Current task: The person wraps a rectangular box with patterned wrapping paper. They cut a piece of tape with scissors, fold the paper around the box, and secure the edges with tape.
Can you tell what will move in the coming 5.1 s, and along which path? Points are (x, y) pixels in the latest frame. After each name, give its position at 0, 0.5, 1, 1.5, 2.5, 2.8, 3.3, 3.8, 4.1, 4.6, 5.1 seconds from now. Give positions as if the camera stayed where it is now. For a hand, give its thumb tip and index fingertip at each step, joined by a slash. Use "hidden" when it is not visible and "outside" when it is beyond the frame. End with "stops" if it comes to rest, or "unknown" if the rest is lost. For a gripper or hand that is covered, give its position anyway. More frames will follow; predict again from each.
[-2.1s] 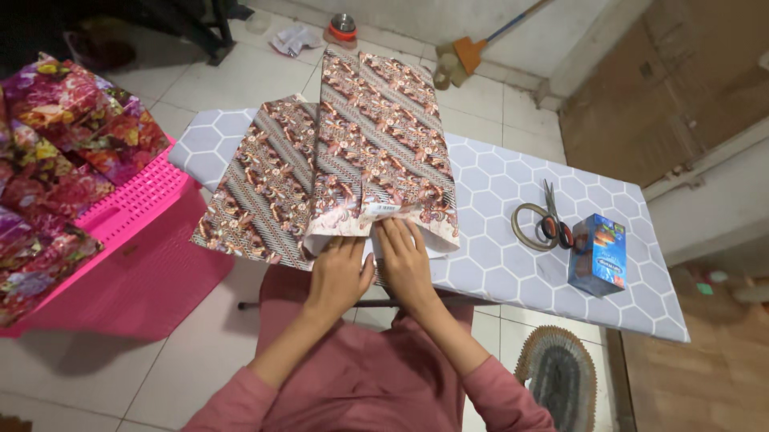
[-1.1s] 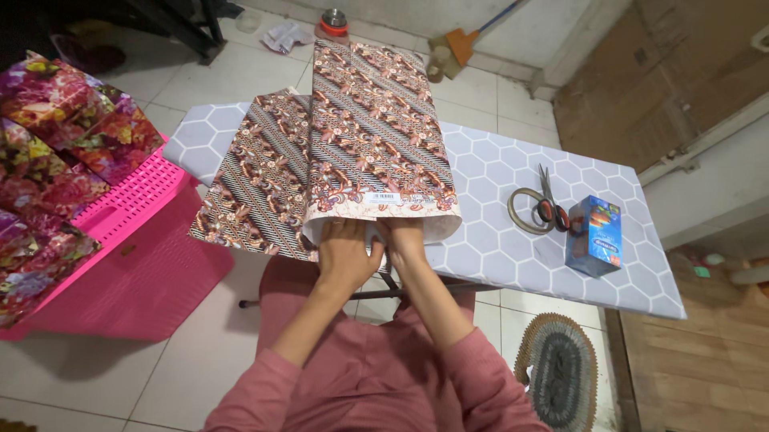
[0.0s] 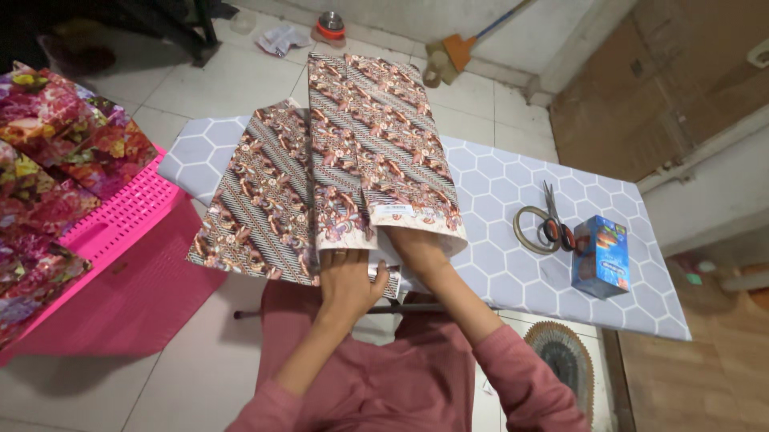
box wrapped in brown batik-patterned paper: (379, 151) (372, 151) (363, 140) (368, 144) (368, 133) (368, 131) (359, 130) (361, 132) (357, 130) (357, 123) (356, 122)
left hand: (383, 264)/(364, 241) (380, 266)/(361, 247) (378, 270)/(359, 234) (375, 269)/(364, 247) (371, 172)/(367, 129) (376, 201)/(382, 146) (366, 211)/(379, 142) stops
right hand: (387, 227)/(381, 205) (386, 233)/(379, 210) (374, 239)/(369, 224) (386, 216)/(381, 211) (380, 220)/(372, 205) (377, 216)/(373, 207) (397, 197)/(408, 196) (435, 189)/(456, 181) (431, 197)/(437, 200) (411, 195)/(416, 195) (416, 206)/(408, 202)

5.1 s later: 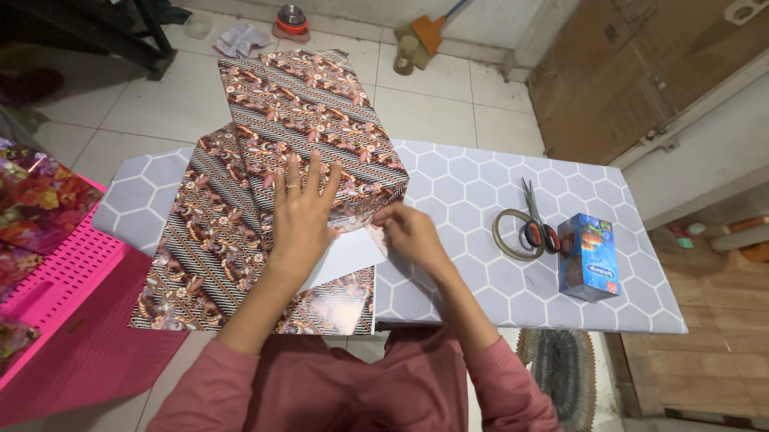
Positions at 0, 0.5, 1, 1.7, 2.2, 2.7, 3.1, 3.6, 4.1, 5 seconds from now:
left hand: (333, 232)/(338, 162) (337, 235)/(337, 162) (278, 229)/(301, 202) (288, 237)/(291, 229) (297, 252)/(292, 245) (313, 244)/(315, 241) (317, 233)/(317, 230) (311, 221)/(315, 218) (318, 226)/(321, 176) (286, 245)/(294, 189)
right hand: (389, 223)/(380, 219) (362, 238)/(373, 227) (338, 224)/(374, 225) (335, 229)/(376, 227) (334, 231)/(375, 230) (336, 230)/(375, 231) (336, 232)/(374, 230) (335, 232)/(375, 231) (322, 243)/(371, 235) (317, 239)/(367, 236)

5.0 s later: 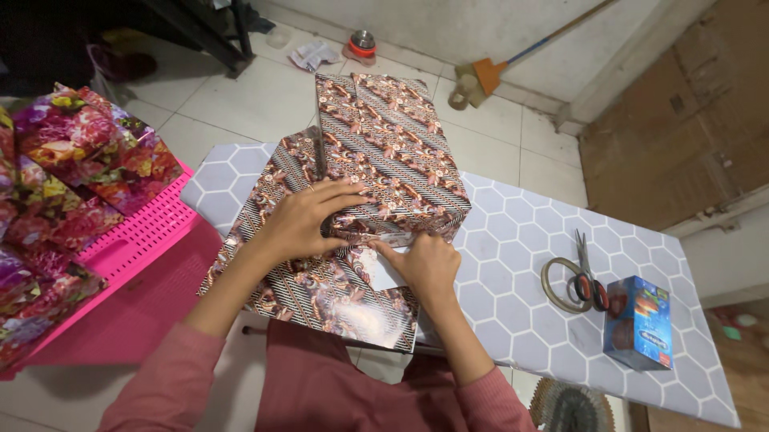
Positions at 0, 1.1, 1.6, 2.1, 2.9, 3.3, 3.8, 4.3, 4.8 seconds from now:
box wrapped in brown batik-patterned paper: (388, 163) (390, 161) (388, 159) (388, 159) (379, 150) (381, 148) stops
left hand: (347, 247)/(367, 197) (329, 245)/(362, 211) (355, 241)/(361, 211) (357, 251)/(370, 211) (382, 243)/(403, 208) (387, 224)/(390, 217) (387, 218)/(389, 214) (382, 217)/(382, 218) (379, 217)/(379, 221)
right hand: (372, 247)/(418, 253) (358, 244)/(364, 246) (370, 246)/(377, 244) (387, 251)/(391, 242) (423, 222)/(419, 229) (403, 233)/(406, 235) (404, 228)/(412, 227) (383, 273)/(384, 257) (412, 252)/(425, 226)

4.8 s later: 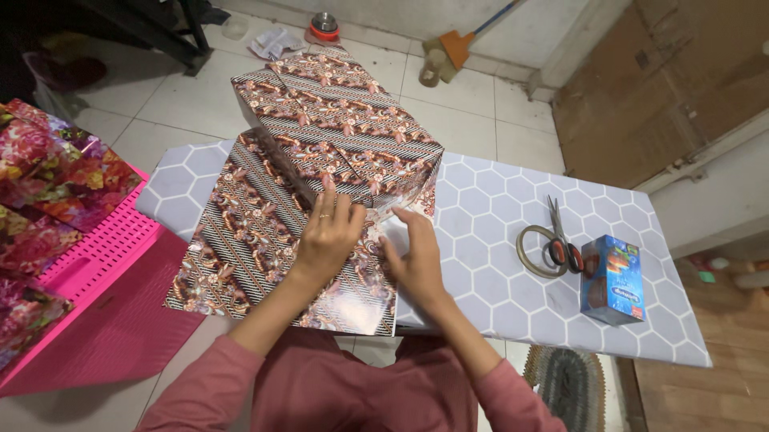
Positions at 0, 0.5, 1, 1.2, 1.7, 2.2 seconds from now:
left hand: (346, 208)/(346, 212) (351, 244)/(349, 216) (340, 222)/(340, 216) (340, 219)/(337, 215) (356, 218)/(355, 198) (365, 214)/(360, 196)
right hand: (382, 240)/(392, 212) (382, 245)/(380, 240) (372, 218)/(379, 214) (366, 218)/(376, 210) (369, 212)/(383, 199) (394, 267)/(378, 254)

